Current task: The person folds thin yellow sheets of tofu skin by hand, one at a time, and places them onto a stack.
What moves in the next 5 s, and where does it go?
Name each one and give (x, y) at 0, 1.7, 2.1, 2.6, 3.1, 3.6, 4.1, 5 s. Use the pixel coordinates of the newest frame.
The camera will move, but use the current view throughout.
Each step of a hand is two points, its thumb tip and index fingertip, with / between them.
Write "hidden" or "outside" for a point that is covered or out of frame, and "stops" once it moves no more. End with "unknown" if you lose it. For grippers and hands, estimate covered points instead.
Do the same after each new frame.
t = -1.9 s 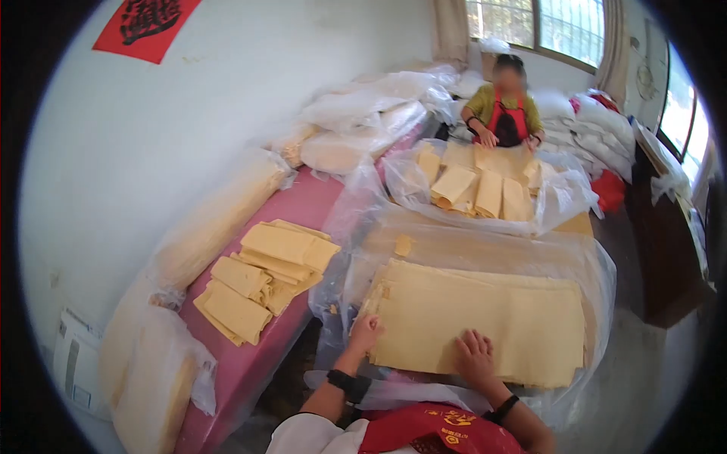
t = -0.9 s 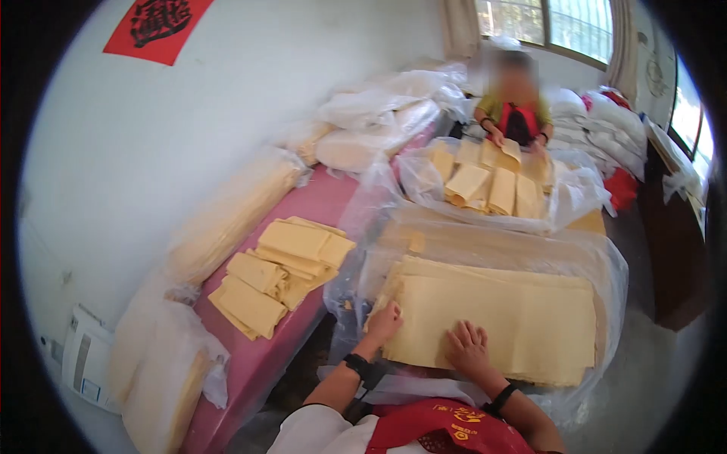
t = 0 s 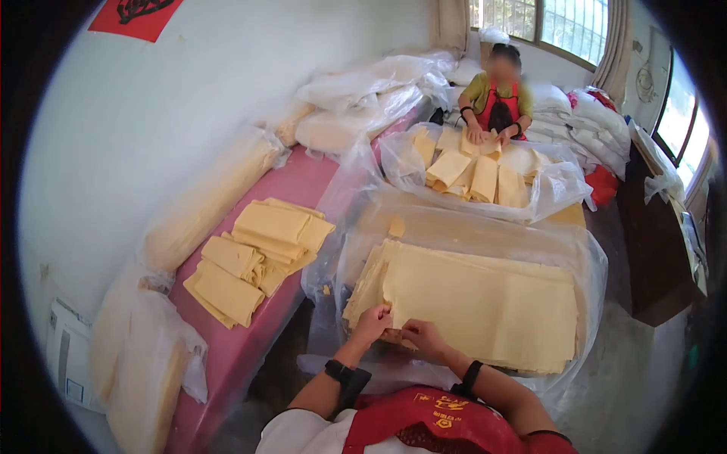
thin yellow tofu skin sheet: (475, 306) (487, 285) (496, 303) (594, 313) (515, 305) (515, 299) (498, 292) (454, 297)
left hand: (392, 314)/(393, 313) (397, 316)/(394, 299) (464, 325)/(468, 300) (469, 327)/(470, 297) (462, 304)/(447, 291) (477, 272)/(483, 272) (407, 273)/(411, 264) (348, 280)/(345, 279)
right hand: (401, 337)/(403, 333) (528, 275)/(516, 270) (502, 326)/(496, 322) (684, 305)/(679, 293) (456, 341)/(459, 326) (505, 325)/(510, 319) (570, 309)/(562, 308) (526, 335)/(529, 327)

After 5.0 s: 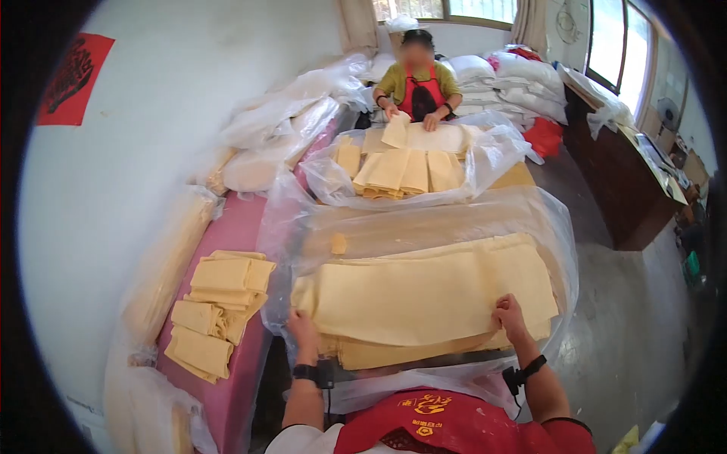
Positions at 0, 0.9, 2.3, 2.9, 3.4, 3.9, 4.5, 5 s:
thin yellow tofu skin sheet: (407, 299) (410, 307) (418, 311) (419, 301) (416, 318) (426, 312) (406, 322) (214, 266)
left hand: (302, 310)/(300, 310) (425, 363)/(436, 340) (379, 359)/(381, 349) (422, 344)/(426, 321) (386, 331)/(385, 328) (421, 323)/(426, 303) (392, 317)/(387, 310) (243, 294)/(244, 293)
right hand: (495, 313)/(496, 304) (469, 317)/(467, 316) (443, 352)/(446, 346) (451, 297)/(451, 282) (460, 317)/(463, 314) (453, 299)/(454, 286) (427, 323)/(432, 296) (445, 317)/(449, 296)

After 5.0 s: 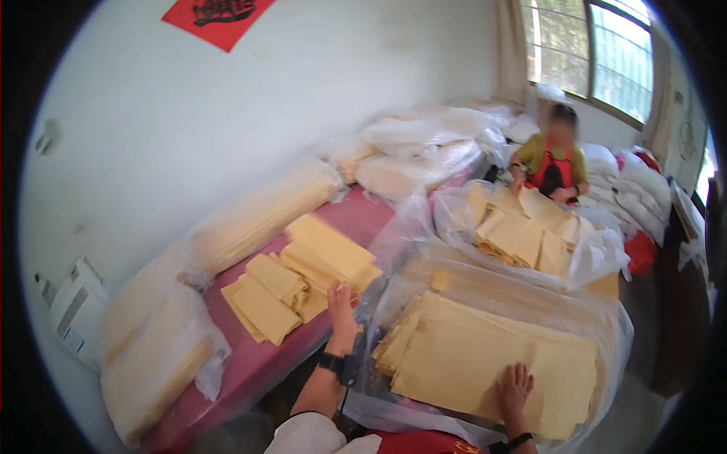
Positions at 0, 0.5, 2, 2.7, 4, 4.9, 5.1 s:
thin yellow tofu skin sheet: (329, 246) (292, 237) stops
thin yellow tofu skin sheet: (494, 365) (494, 365) (493, 367) (505, 374) (485, 361) (524, 355) (572, 360)
left hand: (347, 285)/(347, 284) (409, 355)/(409, 346) (440, 365)/(440, 363) (444, 367)/(445, 366) (442, 342)/(442, 324) (480, 375)/(486, 352) (481, 373)/(487, 350)
right hand: (500, 384)/(513, 368) (466, 410)/(469, 387) (439, 396)/(441, 375) (443, 379)/(451, 373) (513, 355)/(513, 356) (569, 376)/(567, 370) (647, 374)/(646, 365)

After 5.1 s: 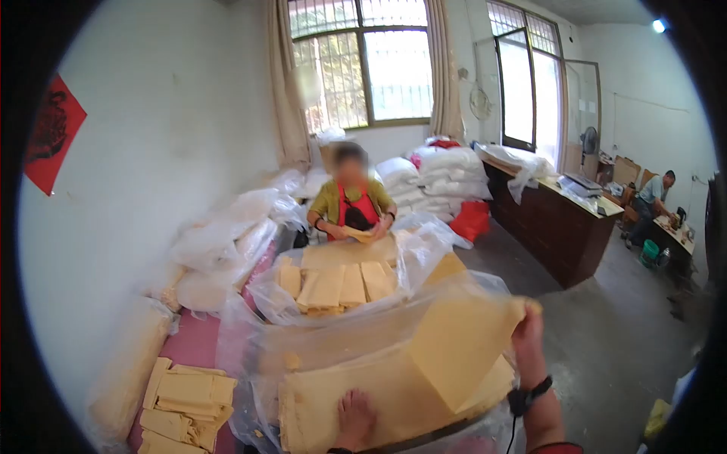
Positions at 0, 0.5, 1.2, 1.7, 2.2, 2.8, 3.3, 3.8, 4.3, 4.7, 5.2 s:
thin yellow tofu skin sheet: (460, 340) (483, 343) (532, 318) (397, 379) (393, 373) (377, 400) (349, 402) (355, 399) (354, 403) (340, 409) (338, 408)
left hand: (377, 410)/(365, 390) (385, 409)/(377, 386) (430, 407)/(439, 391) (330, 408)/(345, 397) (326, 383)/(318, 371) (275, 432)/(262, 424) (237, 396)/(240, 388) (394, 419)/(396, 405) (395, 445)/(395, 418) (350, 438)/(347, 434) (336, 436)/(318, 422)
right hand: (529, 305)/(522, 301) (565, 275)/(558, 268) (607, 166)/(593, 165) (353, 415)/(348, 404) (449, 388)/(450, 372) (464, 362)/(470, 351) (443, 373)/(445, 373) (413, 393)/(410, 381) (401, 406)/(398, 403) (372, 415)/(365, 403) (380, 419)/(365, 410)

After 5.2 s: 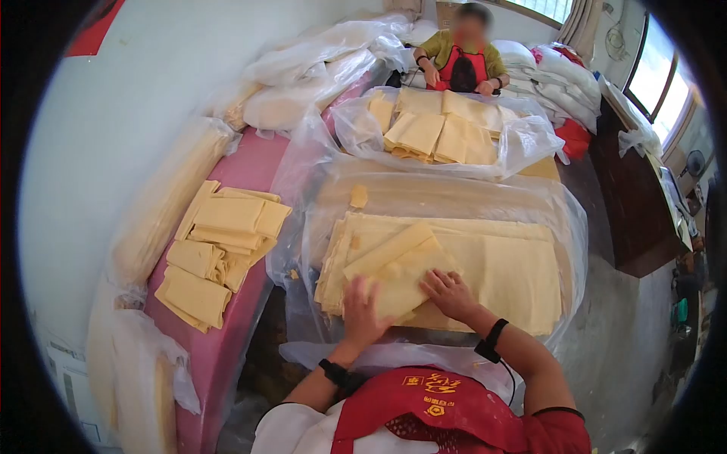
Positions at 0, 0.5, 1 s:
thin yellow tofu skin sheet: (400, 270) (410, 292) (409, 291)
left hand: (387, 305)/(376, 283) (379, 299)/(378, 295) (407, 295)/(409, 276)
right hand: (434, 298)/(425, 282) (446, 281)/(454, 280) (432, 290)/(428, 274)

